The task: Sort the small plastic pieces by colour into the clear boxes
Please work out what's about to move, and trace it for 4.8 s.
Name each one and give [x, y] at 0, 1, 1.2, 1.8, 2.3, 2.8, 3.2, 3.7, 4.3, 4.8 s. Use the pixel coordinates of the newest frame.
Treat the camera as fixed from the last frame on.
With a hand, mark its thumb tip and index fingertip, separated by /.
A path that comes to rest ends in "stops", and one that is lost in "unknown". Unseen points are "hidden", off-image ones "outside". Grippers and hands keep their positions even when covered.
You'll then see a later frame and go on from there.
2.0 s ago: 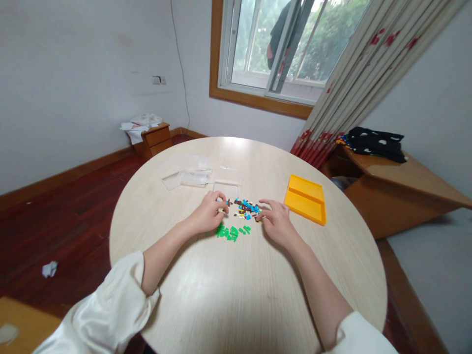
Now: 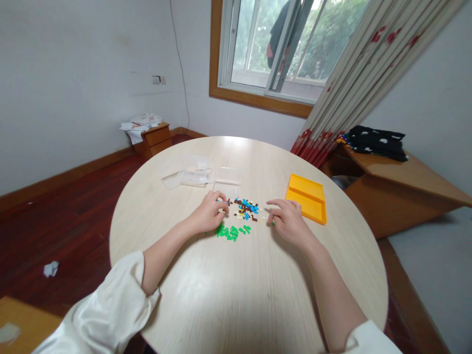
left hand: [220, 212]/[227, 217] [220, 212]/[228, 217] [221, 212]/[229, 216] [220, 213]/[229, 216] [219, 209]/[227, 212] [207, 201]/[210, 207] [213, 205]/[219, 208] [233, 220]/[244, 221] [234, 216]/[242, 215] [231, 214]/[238, 215]
right hand: [276, 217]/[268, 226] [270, 224]/[259, 230] [269, 220]/[258, 224] [267, 216]/[255, 219] [265, 217]/[253, 218] [262, 220]/[251, 222] [262, 217]/[251, 218] [263, 215]/[251, 209] [264, 215]/[252, 210] [263, 217]/[252, 216]

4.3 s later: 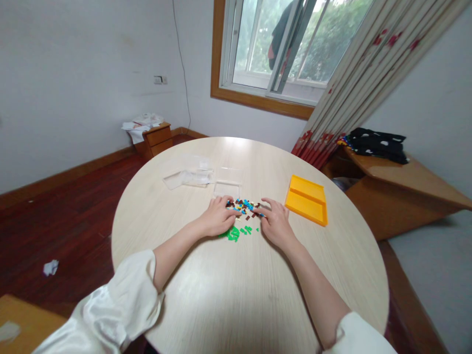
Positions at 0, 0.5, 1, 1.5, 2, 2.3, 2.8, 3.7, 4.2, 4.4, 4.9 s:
left hand: [234, 216]/[243, 216] [232, 215]/[239, 216] [237, 212]/[238, 210] [241, 219]/[245, 216] [236, 212]/[236, 209] [236, 211]/[237, 206] [236, 213]/[236, 208] [236, 213]/[238, 204] [236, 213]/[238, 204] [235, 210]/[237, 203] [225, 196]/[225, 203]
right hand: [265, 216]/[252, 211] [264, 218]/[253, 217] [267, 215]/[255, 212] [271, 214]/[261, 212] [273, 214]/[263, 214] [269, 216]/[258, 211] [266, 215]/[256, 213] [266, 214]/[256, 212] [264, 216]/[254, 219] [262, 218]/[252, 222] [268, 219]/[260, 227]

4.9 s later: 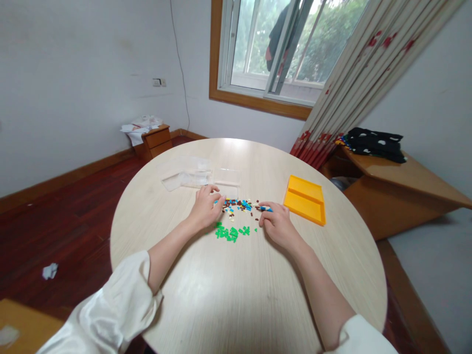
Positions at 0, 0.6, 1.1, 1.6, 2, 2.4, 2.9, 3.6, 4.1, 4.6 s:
left hand: [224, 197]/[224, 204] [218, 192]/[217, 202] [218, 191]/[216, 202] [217, 191]/[216, 202] [218, 193]/[216, 205] [219, 194]/[217, 205] [219, 194]/[217, 205] [209, 188]/[211, 183] [187, 180]/[190, 179] [191, 178]/[191, 181]
right hand: [266, 219]/[259, 227] [263, 222]/[255, 230] [259, 225]/[250, 230] [260, 223]/[251, 228] [258, 216]/[248, 210] [257, 212]/[249, 204] [261, 213]/[252, 207] [263, 214]/[254, 213] stops

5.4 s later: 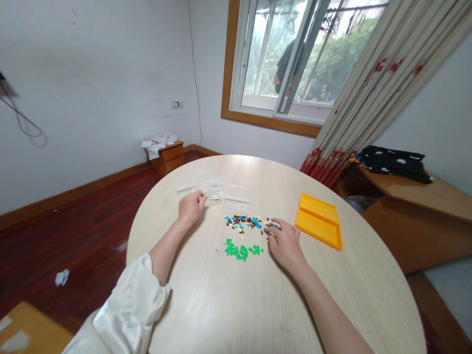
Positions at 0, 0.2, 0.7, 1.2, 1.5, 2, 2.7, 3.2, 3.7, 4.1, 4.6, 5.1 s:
left hand: [206, 197]/[204, 200] [206, 197]/[204, 202] [206, 204]/[203, 208] [205, 205]/[203, 209] [199, 200]/[199, 202] [200, 203]/[200, 204] [219, 206]/[221, 205] [239, 230]/[243, 230] [237, 229]/[241, 232] [236, 227]/[240, 231] [234, 235]/[244, 240] [234, 234]/[244, 236]
right hand: [273, 234]/[264, 231] [273, 234]/[263, 232] [274, 234]/[264, 231] [273, 235]/[263, 235] [272, 237]/[261, 238] [270, 236]/[259, 233] [273, 232]/[264, 227] [268, 232]/[259, 224] [268, 233]/[259, 225] [269, 234]/[260, 225] [272, 233]/[263, 230] [263, 240]/[254, 244]

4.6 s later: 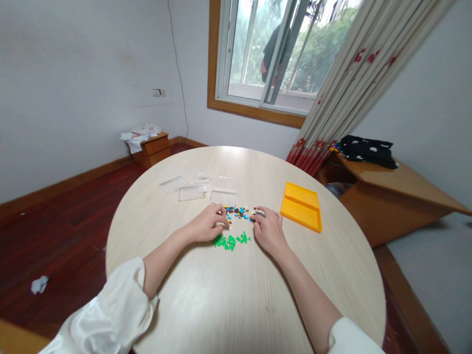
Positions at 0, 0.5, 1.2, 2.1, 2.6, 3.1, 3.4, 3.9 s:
left hand: [220, 226]/[230, 230] [220, 225]/[230, 227] [221, 231]/[233, 231] [219, 221]/[230, 220] [221, 222]/[231, 222] [218, 221]/[229, 222] stops
right hand: [258, 221]/[249, 219] [249, 229]/[240, 233] [252, 223]/[242, 215] [248, 218]/[245, 211] [241, 219]/[239, 210] [251, 217]/[246, 217] [253, 218]/[247, 218] [251, 226]/[243, 229]

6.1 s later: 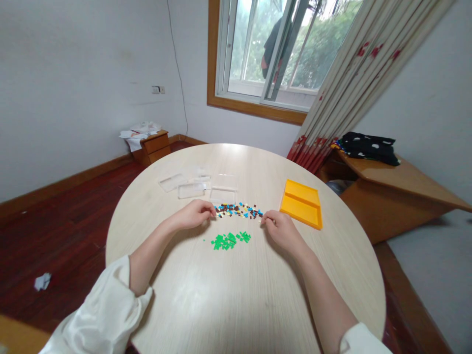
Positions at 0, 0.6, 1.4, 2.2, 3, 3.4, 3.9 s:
clear plastic box with hinged lid: [190, 188] [190, 188] [193, 190] [225, 199] [262, 200] [253, 202] [260, 204]
left hand: [206, 216]/[215, 221] [205, 212]/[214, 216] [193, 197]/[195, 195] [219, 208]/[226, 209] [214, 220]/[220, 225] stops
right hand: [268, 220]/[261, 226] [266, 221]/[259, 226] [256, 226]/[249, 231] [241, 221]/[239, 203] [274, 208]/[274, 213] [267, 215]/[268, 222] [268, 215]/[277, 224]

